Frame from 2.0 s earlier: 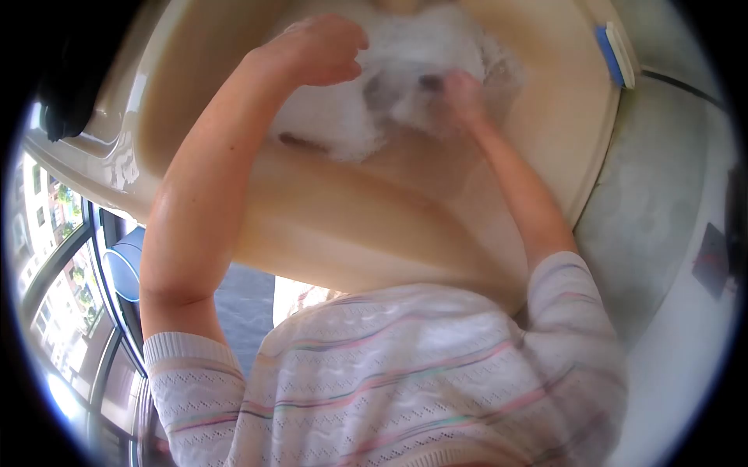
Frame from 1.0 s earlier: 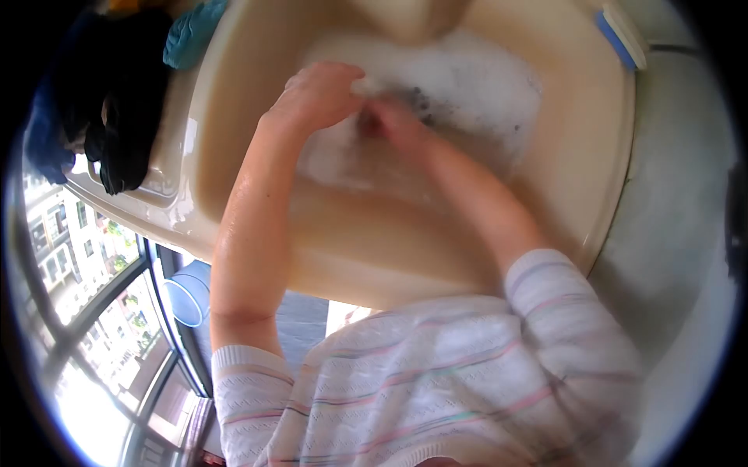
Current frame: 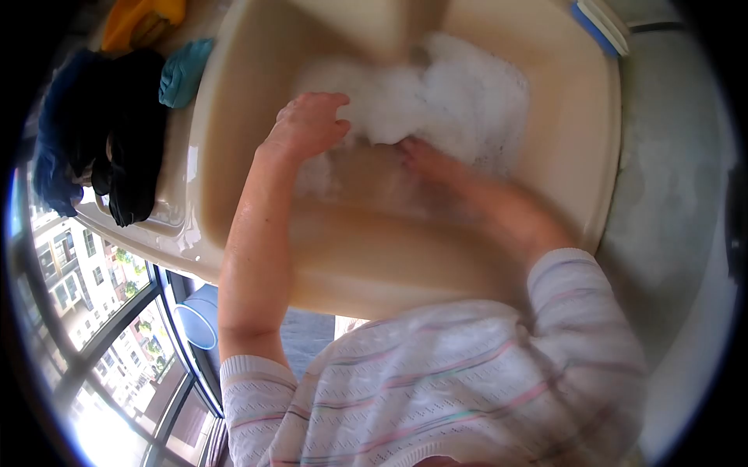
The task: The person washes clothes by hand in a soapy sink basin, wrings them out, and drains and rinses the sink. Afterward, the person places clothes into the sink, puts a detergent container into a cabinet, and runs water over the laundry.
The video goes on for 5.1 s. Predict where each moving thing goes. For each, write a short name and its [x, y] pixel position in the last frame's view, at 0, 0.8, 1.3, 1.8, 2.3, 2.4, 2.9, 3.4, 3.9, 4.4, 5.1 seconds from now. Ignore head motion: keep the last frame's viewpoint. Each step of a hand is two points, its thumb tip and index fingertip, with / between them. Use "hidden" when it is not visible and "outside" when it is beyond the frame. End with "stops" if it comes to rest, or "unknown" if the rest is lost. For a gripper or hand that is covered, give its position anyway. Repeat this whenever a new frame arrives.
right hand: [405, 166]/[397, 152] [408, 122]/[411, 118] [435, 105]/[434, 108] [449, 99]/[449, 104] [442, 101]/[439, 108] [442, 103]/[438, 108] [425, 108]/[425, 116] [414, 119]/[418, 116] [417, 141]/[417, 131] [418, 161]/[417, 139] [412, 158]/[409, 155]

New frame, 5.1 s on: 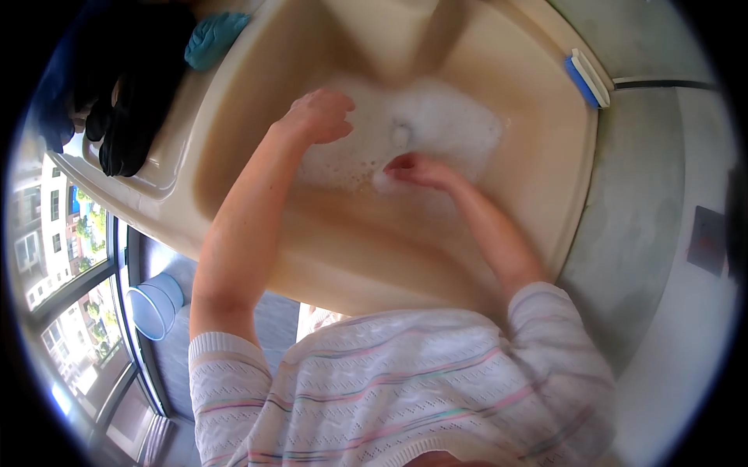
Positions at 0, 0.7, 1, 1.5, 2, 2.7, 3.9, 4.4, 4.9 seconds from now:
left hand: [342, 125]/[347, 110] [354, 133]/[356, 113] [350, 132]/[357, 112] [350, 130]/[356, 109] [435, 110]/[435, 99] [520, 76]/[513, 71] [522, 44]/[540, 70] [538, 94]/[541, 94] [565, 75]/[564, 71]
right hand: [394, 171]/[390, 168] [425, 132]/[423, 125] [444, 13]/outside outside [522, 37]/[509, 33] [523, 65]/[507, 64] [524, 67]/[518, 62] [543, 86]/[535, 85] [565, 83]/[550, 71]

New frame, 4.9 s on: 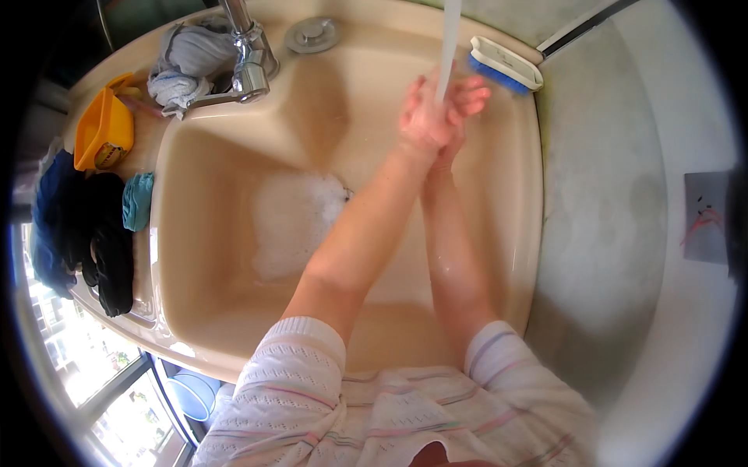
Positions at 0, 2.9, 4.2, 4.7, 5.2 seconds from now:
left hand: [457, 83]/[461, 75] [186, 37]/[226, 36] [315, 223]/[325, 195] unknown
right hand: [455, 97]/[431, 92] [243, 215]/[242, 221] [324, 133]/[322, 127] unknown

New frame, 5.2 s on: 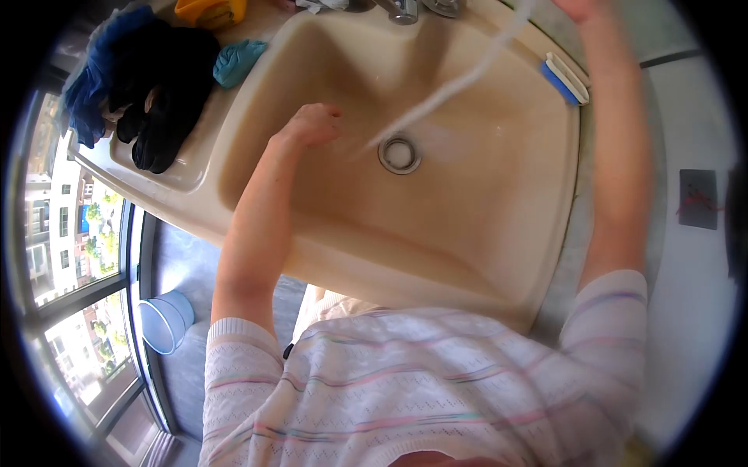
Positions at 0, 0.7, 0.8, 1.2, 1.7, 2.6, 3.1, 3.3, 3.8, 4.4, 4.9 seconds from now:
chrome gooseneck faucet: hidden [405, 13] [407, 15] [405, 16] [402, 19] [401, 22] [399, 3] outside [402, 9] stops

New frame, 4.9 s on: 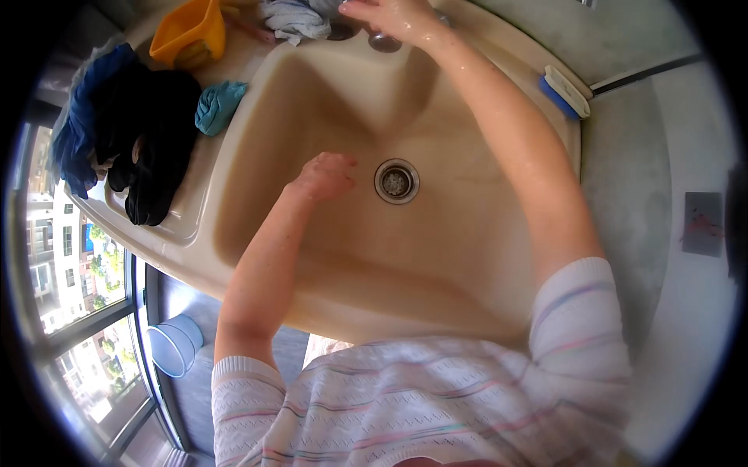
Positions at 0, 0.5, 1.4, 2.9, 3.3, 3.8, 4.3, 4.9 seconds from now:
round metal drain stopper: hidden [425, 26] [392, 179] [398, 180] [398, 180] [398, 180] hidden hidden
chrome gooseneck faucet: [386, 35] outside stops
large black garment: [155, 138] [155, 138] [155, 138] [147, 124] [93, 105] [219, 177] [349, 183] [357, 176]
small brown cloth: hidden hidden hidden hidden [147, 168] [147, 168] [147, 168] [183, 155]
left hand: [350, 183]/[352, 164] [345, 182]/[350, 166] [345, 181]/[348, 164] [170, 163]/[146, 131] unknown
right hand: [347, 4]/[361, 11] [425, 23]/[438, 23] [394, 174]/[400, 174] [430, 209]/[427, 199] [420, 215]/[417, 210] [417, 207]/[413, 207] [363, 182]/[381, 171] [398, 208]/[377, 173]

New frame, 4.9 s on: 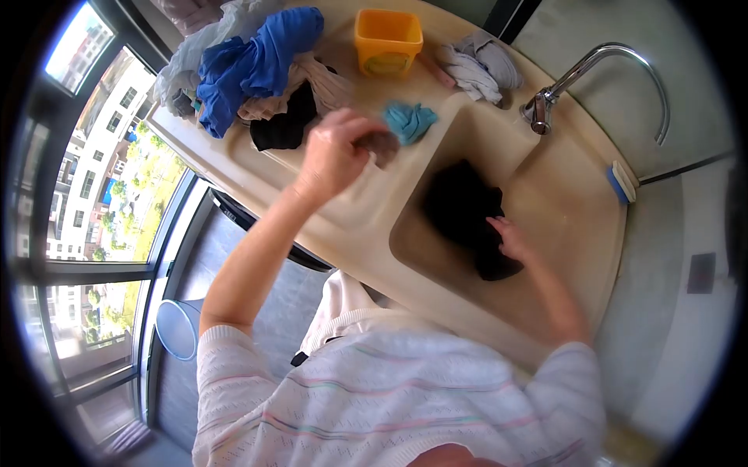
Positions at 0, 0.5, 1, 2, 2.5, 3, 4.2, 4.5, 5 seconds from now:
small brown cloth: [380, 146] [444, 260] [444, 260] [444, 260] hidden hidden hidden hidden hidden
blue garment: [251, 64] [266, 54] [256, 17] [488, 261] stops
white garment: [205, 47] [205, 47] [222, 35] [248, 21] [261, 20] [567, 108] [525, 224] [530, 220] [543, 211]
pale pink garment: [298, 88] [298, 88] [298, 88] [298, 88] [298, 88] [298, 88] [333, 34] [591, 199] [527, 242]
left hand: [362, 150]/[387, 132] [300, 66]/[298, 19] [209, 3]/outside [229, 50]/[205, 32] [247, 40]/[235, 27] [557, 109]/[533, 59] [325, 42]/[311, 0] [589, 200]/[591, 164] [502, 228]/[517, 214]
right hand: [497, 248]/[489, 217] [480, 221]/[480, 203] [494, 253]/[512, 222] [537, 121]/[552, 102] [541, 146]/[550, 129] [567, 209]/[550, 167] [530, 228]/[538, 217] [591, 204]/[595, 178] [542, 265]/[550, 244]

